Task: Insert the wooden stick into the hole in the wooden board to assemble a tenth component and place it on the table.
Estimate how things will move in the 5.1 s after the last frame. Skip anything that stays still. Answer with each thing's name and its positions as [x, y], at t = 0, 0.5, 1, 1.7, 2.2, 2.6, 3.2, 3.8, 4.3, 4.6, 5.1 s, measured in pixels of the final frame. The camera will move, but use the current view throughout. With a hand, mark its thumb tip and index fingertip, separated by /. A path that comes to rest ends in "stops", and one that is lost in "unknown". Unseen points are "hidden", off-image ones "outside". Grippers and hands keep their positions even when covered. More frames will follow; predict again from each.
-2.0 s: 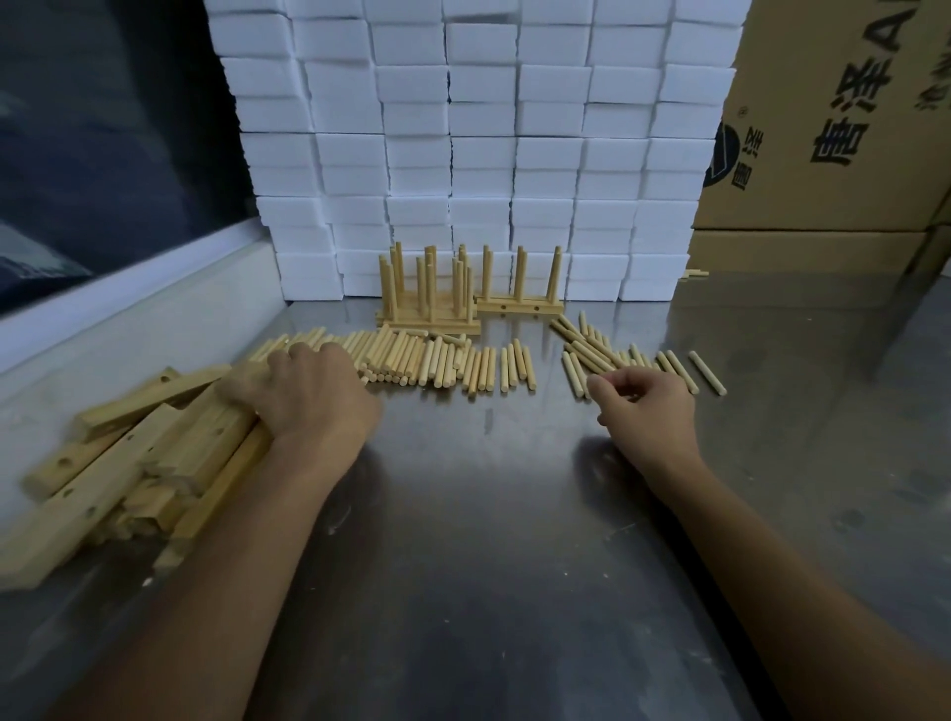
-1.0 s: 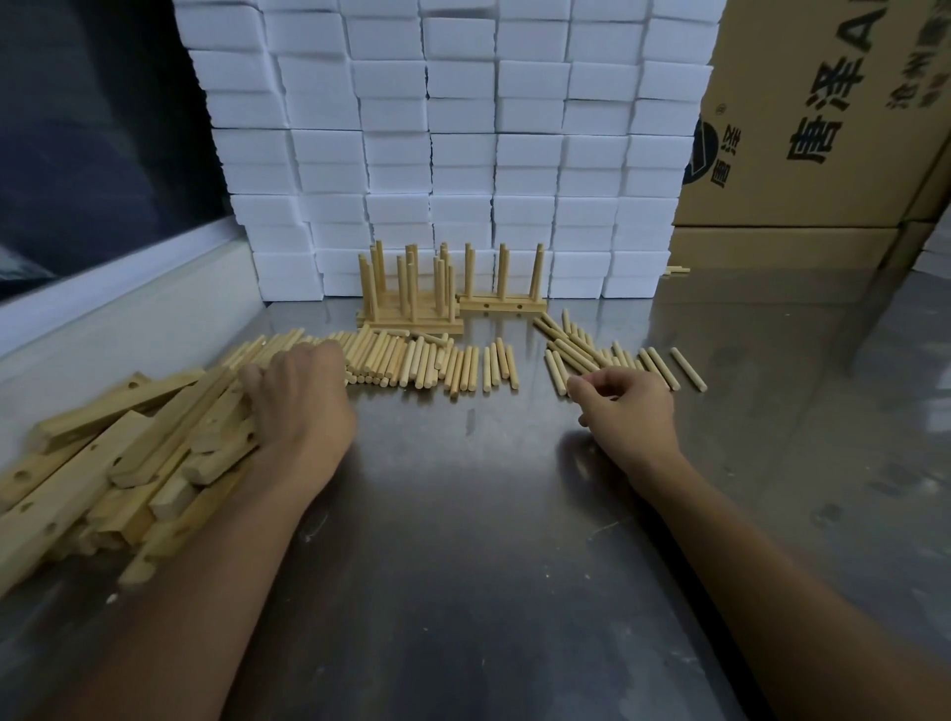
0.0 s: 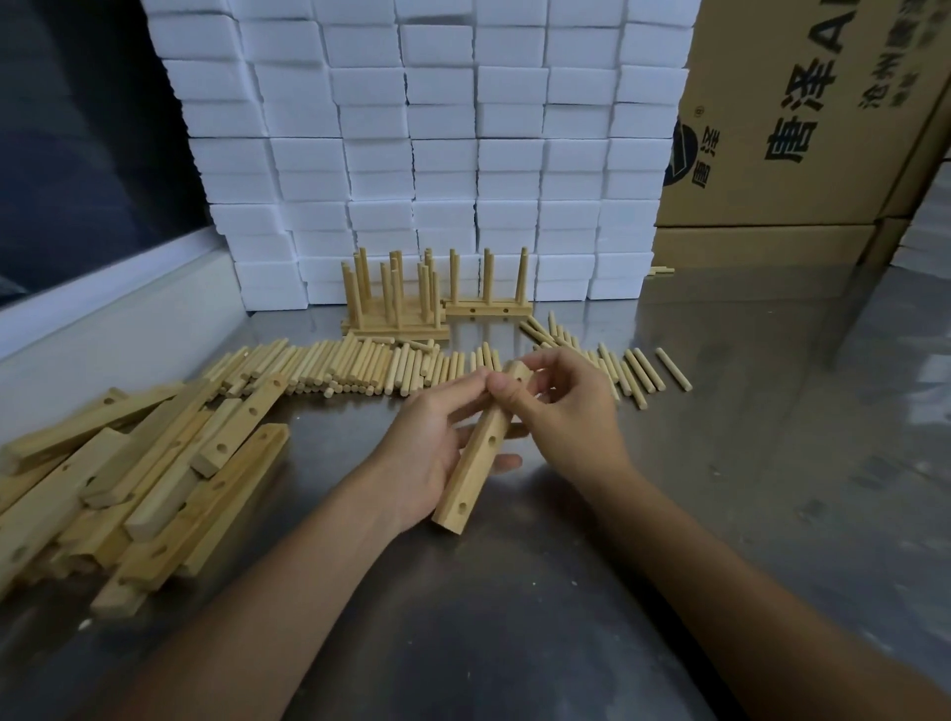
wooden board with holes: [483, 446] [427, 429] [427, 422] [433, 422] [432, 428] [443, 408] [460, 397] [472, 401] [480, 405] stops
round wooden stick: [496, 371] [496, 371] [494, 362] [511, 373] [495, 396] [508, 371] [521, 384] [519, 387] [523, 394] stops
left hand: [495, 373]/[524, 382] [439, 365]/[457, 384] [434, 375]/[458, 374] [457, 379]/[459, 382] [462, 392]/[464, 391] [469, 367]/[467, 337] [485, 379]/[494, 347] [489, 395]/[506, 366] [494, 400]/[508, 368] [499, 402]/[510, 375] [495, 402]/[509, 379]
right hand: [496, 375]/[514, 368] [529, 397]/[525, 391] [495, 381]/[502, 381] [540, 373]/[530, 396] [494, 399]/[486, 401] [504, 377]/[490, 347] [507, 374]/[506, 368] [525, 398]/[517, 394] [513, 390]/[512, 401] [520, 388]/[506, 400] [524, 389]/[498, 412]

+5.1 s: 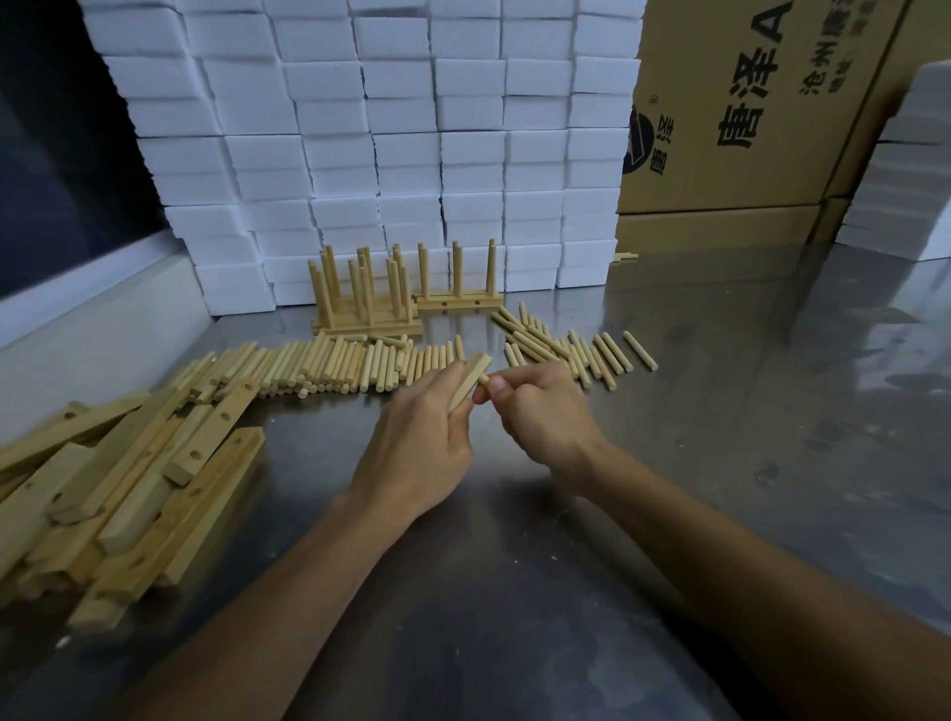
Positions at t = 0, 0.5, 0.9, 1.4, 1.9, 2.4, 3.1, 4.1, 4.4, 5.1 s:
wooden board with holes: [459, 397] [459, 396] [405, 391] [413, 397] [412, 398] [410, 392] [431, 382] [442, 371] [445, 379] [449, 371]
round wooden stick: [495, 384] [509, 375] [439, 314] [447, 319] [452, 322] [434, 309] [441, 299] [507, 329] [518, 347] [521, 352]
round wooden stick: [511, 358] [511, 358] [511, 358] [507, 391] [506, 388] [505, 377] [502, 358] [474, 379] [475, 388] [476, 391]
left hand: [470, 391]/[483, 368] [470, 389]/[484, 379] [410, 366]/[422, 373] [421, 374]/[429, 381] [421, 384]/[429, 388] [414, 374]/[430, 371] [435, 377]/[448, 380] [446, 384]/[451, 410] [446, 389]/[445, 404] [450, 384]/[453, 387]
right hand: [497, 377]/[473, 401] [508, 356]/[497, 383] [507, 380]/[512, 363] [514, 389]/[535, 404] [518, 414]/[505, 378] [496, 360]/[508, 393] [507, 358]/[491, 343] [482, 374]/[476, 371] [479, 382]/[474, 396] [488, 374]/[479, 417]

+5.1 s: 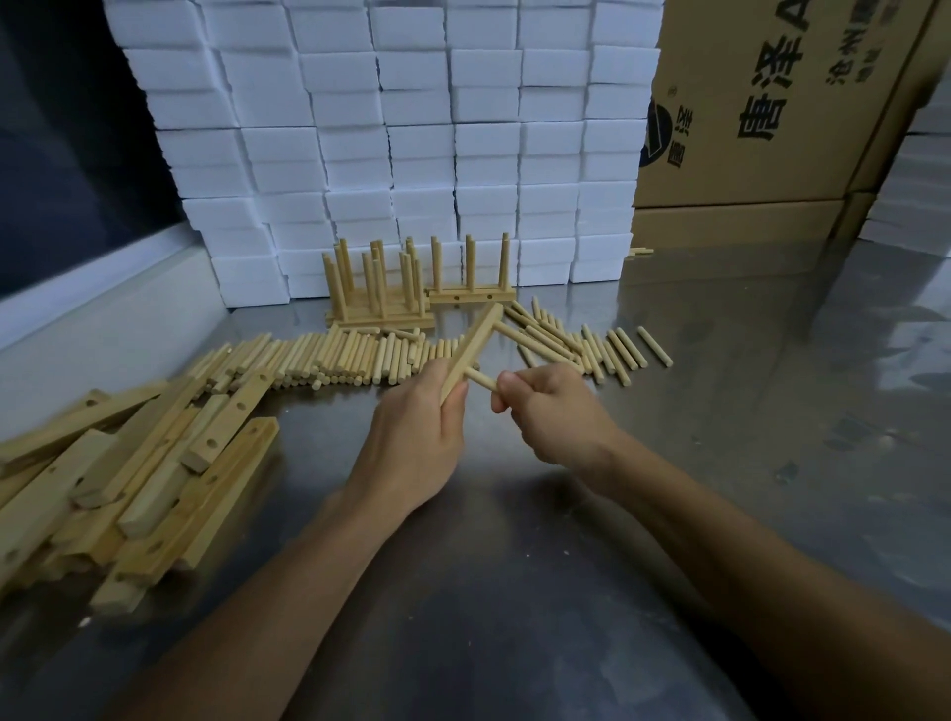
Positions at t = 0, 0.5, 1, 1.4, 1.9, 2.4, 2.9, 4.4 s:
wooden board with holes: [462, 364] [414, 359] [394, 370] [391, 374] [395, 377] [390, 369] [398, 375] [435, 359]
round wooden stick: [535, 346] [465, 311] [421, 301] [381, 288] [395, 297] [374, 292] [395, 286] [490, 301]
round wooden stick: [490, 384] [466, 352] [427, 334] [389, 322] [405, 329] [390, 317] [397, 316] [486, 352]
round wooden stick: [528, 357] [528, 357] [526, 356] [499, 358] [500, 342] [487, 349] [485, 354] [470, 415]
left hand: [463, 377]/[465, 380] [416, 374]/[434, 381] [395, 374]/[417, 373] [387, 366]/[412, 369] [417, 404]/[418, 384] [413, 378]/[422, 373] [399, 370]/[425, 376] [425, 364]/[444, 382]
right hand: [501, 368]/[492, 411] [541, 340]/[527, 385] [522, 366]/[550, 381] [523, 355]/[524, 358] [535, 351]/[529, 349] [521, 370]/[492, 362] [503, 372]/[481, 355] [448, 418]/[444, 420]

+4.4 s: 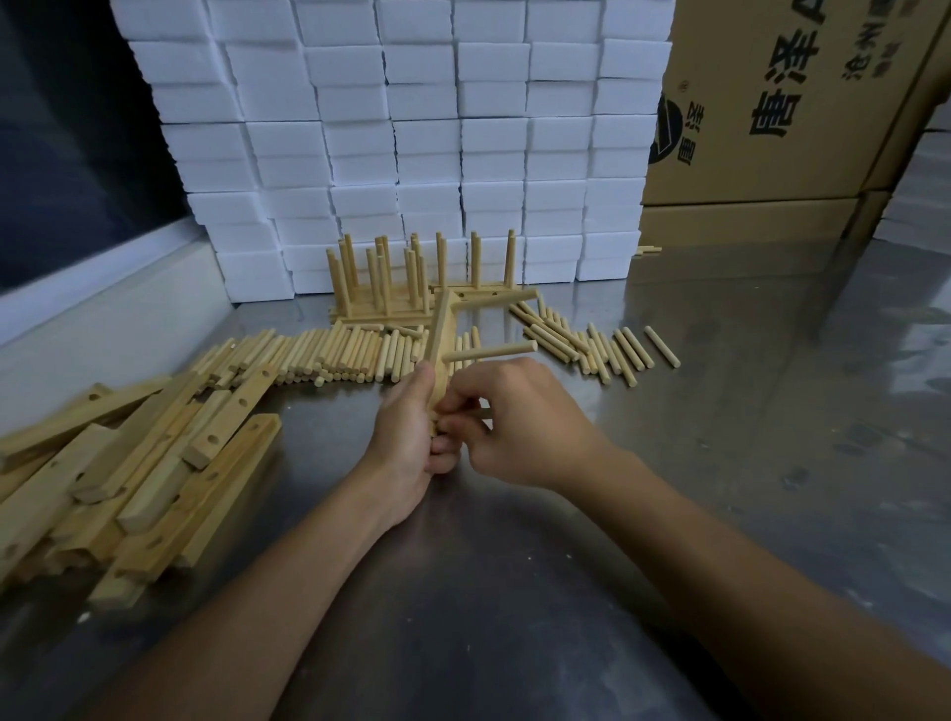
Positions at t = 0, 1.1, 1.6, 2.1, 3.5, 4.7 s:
wooden board with holes: [438, 357] [439, 359] [445, 355] [443, 360] [397, 368] [504, 289]
round wooden stick: [495, 299] [505, 315] [505, 317] [505, 320] [376, 301] [461, 261]
round wooden stick: [490, 351] [485, 363] [499, 363] [500, 369] [426, 325] [496, 254]
round wooden stick: [473, 415] hidden hidden hidden [479, 350] [536, 246]
left hand: [428, 362]/[448, 381] [431, 356]/[451, 387] [432, 354]/[455, 381] [426, 357]/[454, 375] [428, 377]/[421, 360] [446, 381]/[428, 389]
right hand: [451, 417]/[446, 420] [455, 416]/[444, 422] [440, 431]/[455, 419] [451, 422]/[448, 438] [464, 390]/[477, 386] [549, 278]/[551, 278]

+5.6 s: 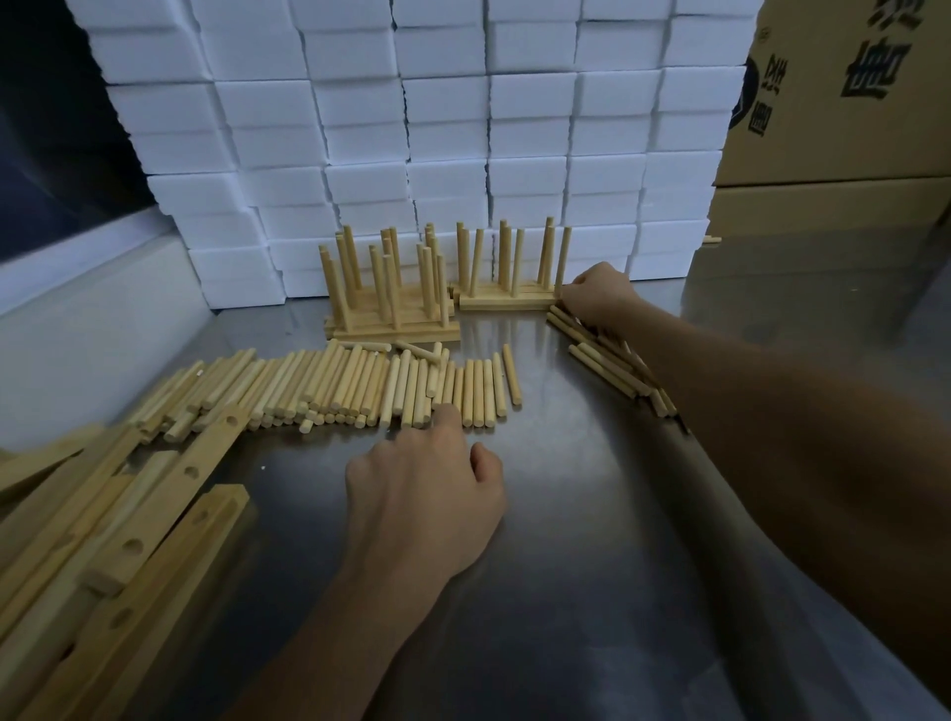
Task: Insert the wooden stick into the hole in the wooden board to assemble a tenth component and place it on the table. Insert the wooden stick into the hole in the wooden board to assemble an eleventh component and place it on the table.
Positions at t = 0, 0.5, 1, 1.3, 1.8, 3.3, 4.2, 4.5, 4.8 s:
wooden board with holes: [166, 498] [166, 498] [166, 498] [166, 498] hidden [505, 479] [469, 458] stops
round wooden stick: hidden hidden hidden hidden hidden [676, 458] [631, 426] stops
left hand: [479, 429]/[453, 439] [479, 428]/[453, 442] [470, 430]/[453, 450] [441, 425]/[433, 456] [254, 463]/[239, 443] [489, 443]/[460, 414] [499, 444]/[513, 395] stops
right hand: [569, 291]/[575, 310] [575, 315]/[591, 314] [574, 341]/[586, 356] [593, 396]/[592, 424] [587, 416]/[589, 450] [506, 423]/[507, 384] [596, 410]/[604, 369] [605, 415]/[617, 390] [629, 413]/[644, 393]

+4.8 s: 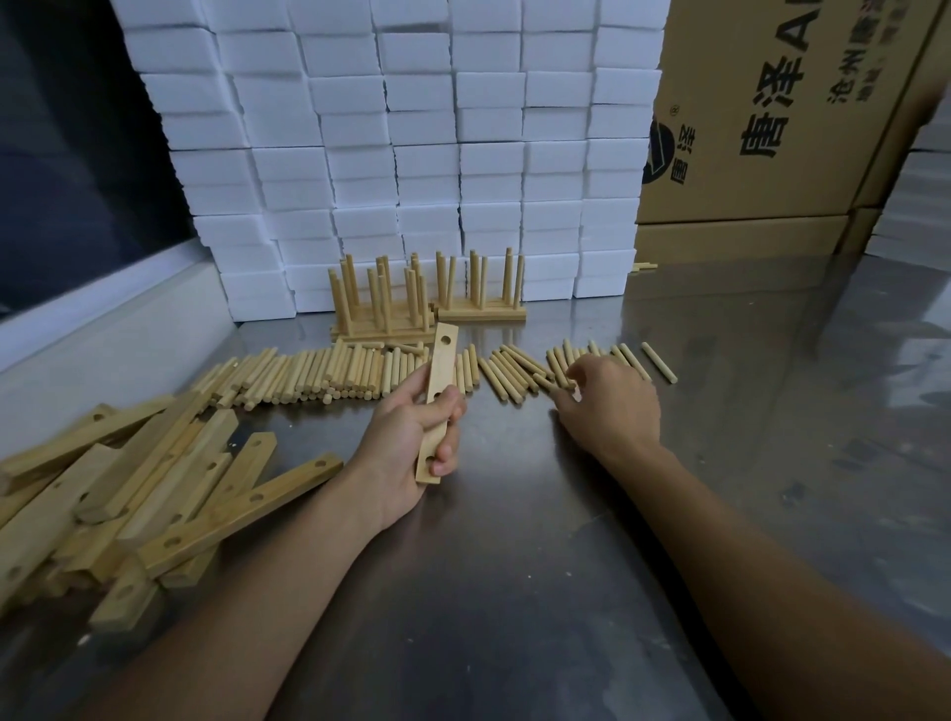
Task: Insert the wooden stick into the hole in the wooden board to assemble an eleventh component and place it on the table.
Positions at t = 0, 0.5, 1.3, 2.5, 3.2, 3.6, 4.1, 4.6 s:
wooden board with holes: [437, 403] [426, 403] [433, 411] [449, 415] [457, 403] [451, 399] [419, 402] [412, 407]
round wooden stick: [554, 387] [557, 349] [519, 344] [491, 367] [499, 382] [489, 383] [438, 320] [422, 319]
left hand: [458, 398]/[468, 362] [422, 373]/[456, 366] [432, 385]/[457, 378] [465, 394]/[466, 350] [474, 409]/[470, 351] [461, 404]/[461, 376] [427, 373]/[431, 370] [416, 378]/[425, 380]
right hand: [556, 385]/[569, 372] [547, 365]/[540, 353] [531, 355]/[519, 363] [488, 364]/[479, 349] [494, 373]/[486, 394] [491, 368]/[498, 363] [521, 383]/[518, 363] [486, 399]/[505, 410]

